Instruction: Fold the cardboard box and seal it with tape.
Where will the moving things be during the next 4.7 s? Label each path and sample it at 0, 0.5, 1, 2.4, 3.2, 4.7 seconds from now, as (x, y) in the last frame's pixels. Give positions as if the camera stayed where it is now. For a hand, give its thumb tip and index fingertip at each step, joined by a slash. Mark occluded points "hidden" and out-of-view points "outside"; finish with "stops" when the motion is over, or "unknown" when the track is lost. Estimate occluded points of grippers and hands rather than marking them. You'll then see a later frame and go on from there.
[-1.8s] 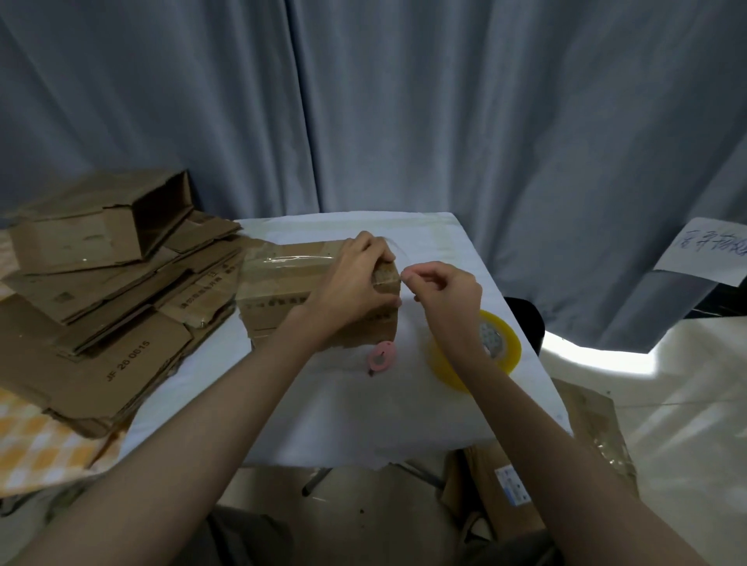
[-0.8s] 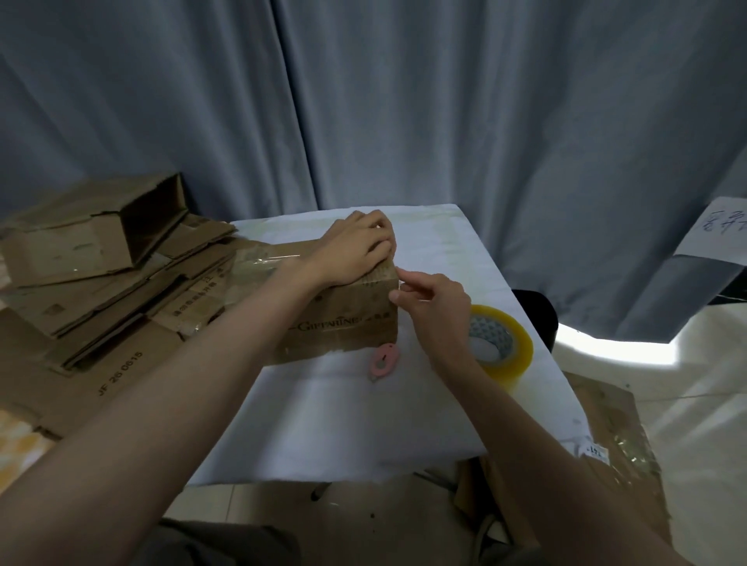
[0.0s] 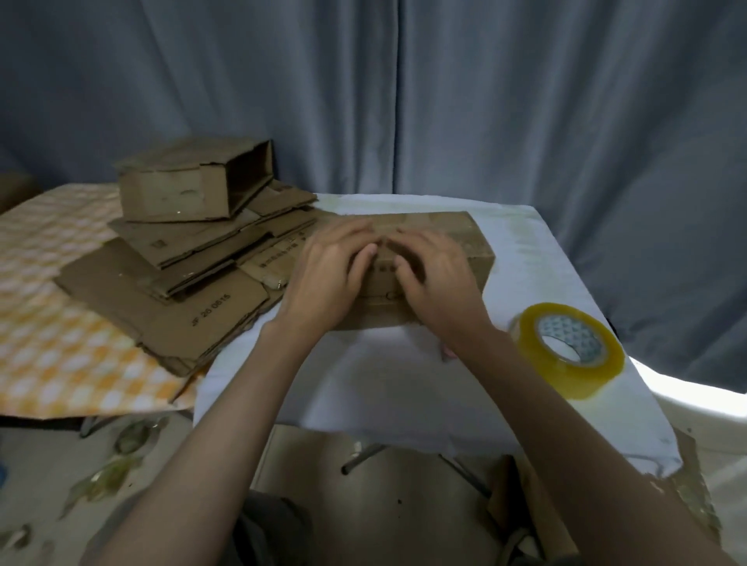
left hand: (369, 245)/(379, 233) (331, 273)/(327, 254) (332, 272)/(328, 256) (340, 222)/(352, 213) (381, 241)/(384, 227) (354, 253)/(337, 221)
right hand: (401, 259)/(390, 239) (385, 263)/(372, 253) (374, 270)/(380, 263) (369, 272)/(385, 267) (401, 248)/(401, 217) (451, 264)/(467, 249)

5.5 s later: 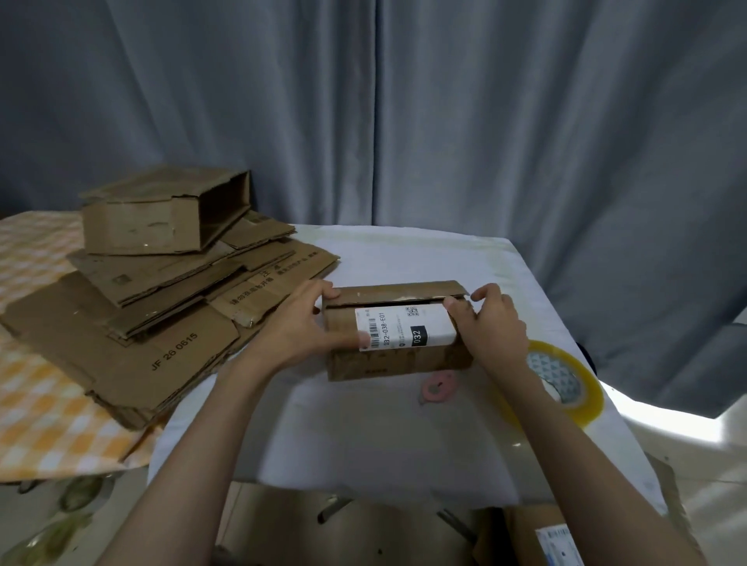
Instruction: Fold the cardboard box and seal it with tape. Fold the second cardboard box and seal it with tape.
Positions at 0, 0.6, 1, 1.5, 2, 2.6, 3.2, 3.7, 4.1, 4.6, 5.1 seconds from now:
small cardboard box with white label: (397, 330) (447, 278) (487, 249) (486, 241) stops
larger plain cardboard box: (167, 210) (167, 210) (167, 210) (167, 210) (158, 206) (260, 182) (386, 289) (379, 283) (379, 289) (371, 302) (365, 303)
left hand: (364, 338)/(341, 298) (435, 309)/(422, 271) (463, 274)/(450, 238) (215, 294)/(202, 278) (142, 255)/(124, 236) (184, 174)/(172, 159) (318, 209)/(288, 201) (259, 216)/(279, 223) (278, 238)/(279, 227) (329, 265)/(340, 224) (327, 282)/(319, 209)
right hand: (452, 296)/(474, 297) (455, 316)/(470, 286) (507, 264)/(513, 235) (293, 299)/(303, 293) (193, 245)/(202, 239) (335, 158)/(329, 149) (510, 241)/(490, 235) (508, 223)/(474, 235) (479, 221)/(463, 229) (457, 202)/(432, 194) (451, 191)/(423, 222)

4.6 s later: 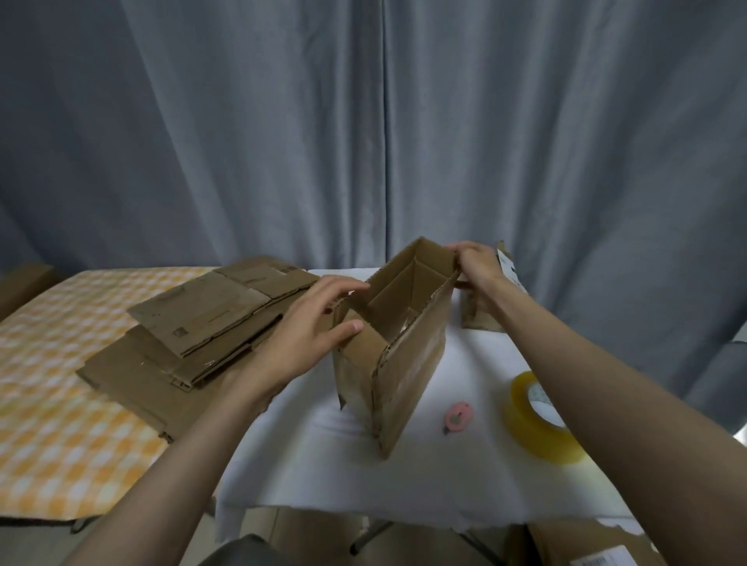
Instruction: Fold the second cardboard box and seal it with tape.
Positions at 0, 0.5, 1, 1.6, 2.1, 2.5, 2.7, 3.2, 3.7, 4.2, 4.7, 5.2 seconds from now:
larger plain cardboard box: (394, 344) (388, 346) (391, 351) (390, 345) (398, 343) (397, 344) (397, 346) (395, 349) (396, 373) (396, 371) (400, 374) (402, 372)
yellowish roll of packing tape: (549, 417) (549, 417) (549, 417) (549, 417) (549, 417) (549, 417) (549, 417) (549, 417) (549, 417) (549, 417) (561, 367) (434, 290)
left hand: (362, 321)/(369, 287) (360, 333)/(351, 274) (341, 298)/(357, 288) (363, 353)/(356, 296) (368, 355)/(368, 287) (363, 352)/(367, 289) (359, 350)/(366, 289) (359, 365)/(366, 304) (360, 385)/(367, 322) (368, 352)/(360, 313) (373, 349)/(366, 310) (382, 351)/(371, 318)
right hand: (462, 255)/(440, 249) (456, 248)/(434, 275) (435, 271)/(438, 271) (435, 270)/(427, 260) (449, 289)/(452, 273) (450, 296)/(454, 276) (448, 294)/(451, 279) (450, 312)/(450, 287) (447, 326)/(449, 306) (501, 362)/(509, 355) (555, 402)/(556, 363) (441, 328)/(438, 295)

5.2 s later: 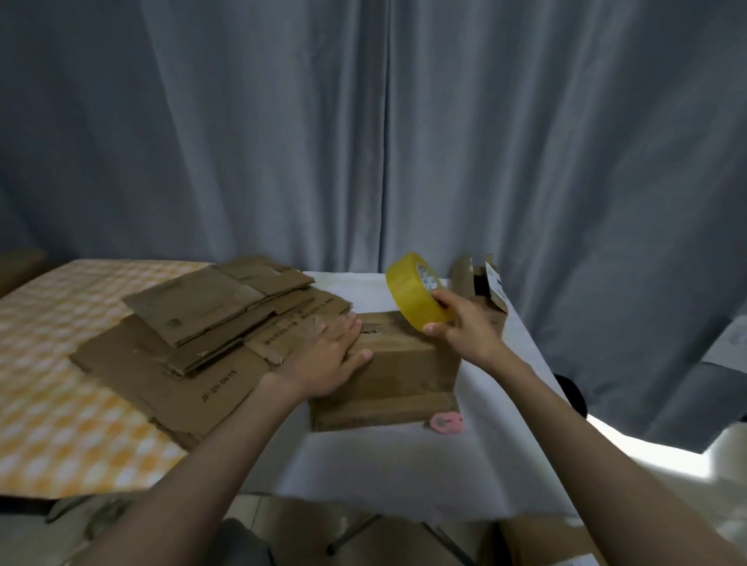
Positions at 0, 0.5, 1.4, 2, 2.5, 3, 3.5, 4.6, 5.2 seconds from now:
yellowish roll of packing tape: (419, 293) (410, 302) (409, 302) (405, 282) (400, 274) (387, 296) (378, 300) (367, 300) (365, 300)
left hand: (368, 348)/(359, 317) (371, 290)/(385, 270) (373, 288)/(375, 289) (356, 278)/(358, 264) (342, 258)/(339, 244) (319, 296)/(318, 283) (297, 318)/(301, 307) (295, 335)/(299, 328) (339, 346)/(307, 303)
right hand: (424, 329)/(422, 298) (418, 336)/(416, 302) (418, 336)/(413, 311) (414, 306)/(421, 271) (411, 272)/(419, 234) (400, 304)/(409, 288) (393, 299)/(402, 276) (380, 302)/(388, 275) (377, 307)/(386, 276)

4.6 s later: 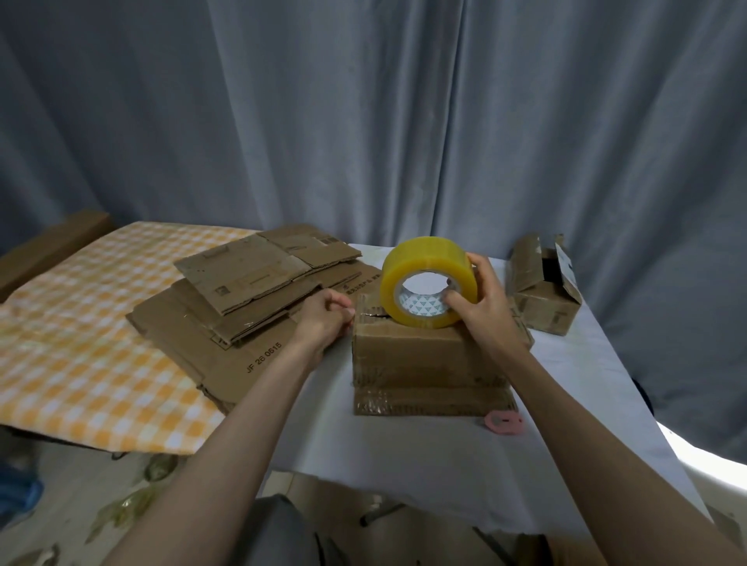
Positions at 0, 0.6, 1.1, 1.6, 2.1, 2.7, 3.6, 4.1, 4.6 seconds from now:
larger plain cardboard box: (434, 355) (436, 357) (437, 358) (435, 355) (427, 350) (425, 350) (430, 349) (423, 345) (423, 343)
yellowish roll of packing tape: (428, 282) (427, 283) (467, 282) (467, 282) (460, 279) (573, 307) (552, 342) (554, 344) (568, 347)
left hand: (346, 314)/(351, 308) (394, 332)/(362, 281) (398, 335)/(378, 289) (396, 333)/(386, 291) (406, 334)/(388, 288) (417, 344)/(391, 289) (437, 337)/(407, 282) (507, 343)/(490, 292) (508, 344)/(490, 295)
right hand: (443, 286)/(454, 256) (440, 292)/(453, 257) (483, 279)/(481, 238) (477, 289)/(485, 277) (477, 285)/(486, 269) (600, 307)/(592, 271) (572, 340)/(558, 308) (570, 346)/(578, 319) (511, 403)/(517, 402)

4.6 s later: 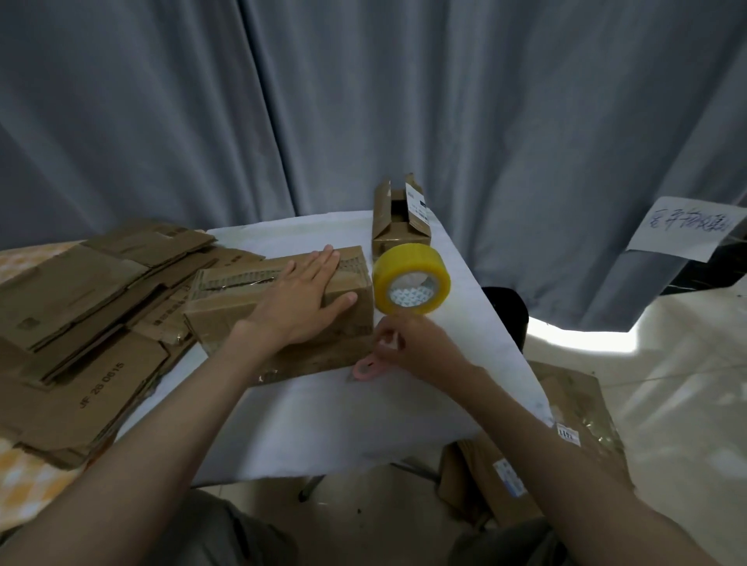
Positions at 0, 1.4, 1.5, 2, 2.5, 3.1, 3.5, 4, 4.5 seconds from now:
larger plain cardboard box: (284, 315) (300, 315) (300, 317) (299, 317) (298, 320) stops
small pink box cutter: (369, 368) (440, 251) (427, 258) (394, 260) (422, 332) (435, 324) stops
left hand: (353, 293)/(336, 249) (374, 249)/(407, 242) (368, 250)/(403, 244) (367, 248)/(401, 247) (364, 252)/(402, 243) (367, 251)/(399, 240) (363, 263)/(379, 262) (365, 267)/(381, 263) (359, 270)/(373, 267)
right hand: (374, 347)/(380, 344) (436, 243)/(441, 244) (420, 251)/(423, 248) (392, 251)/(393, 252) (414, 342)/(414, 329) (394, 245)/(391, 247) (390, 245)/(375, 256) (384, 250)/(381, 252) (403, 236)/(400, 239)

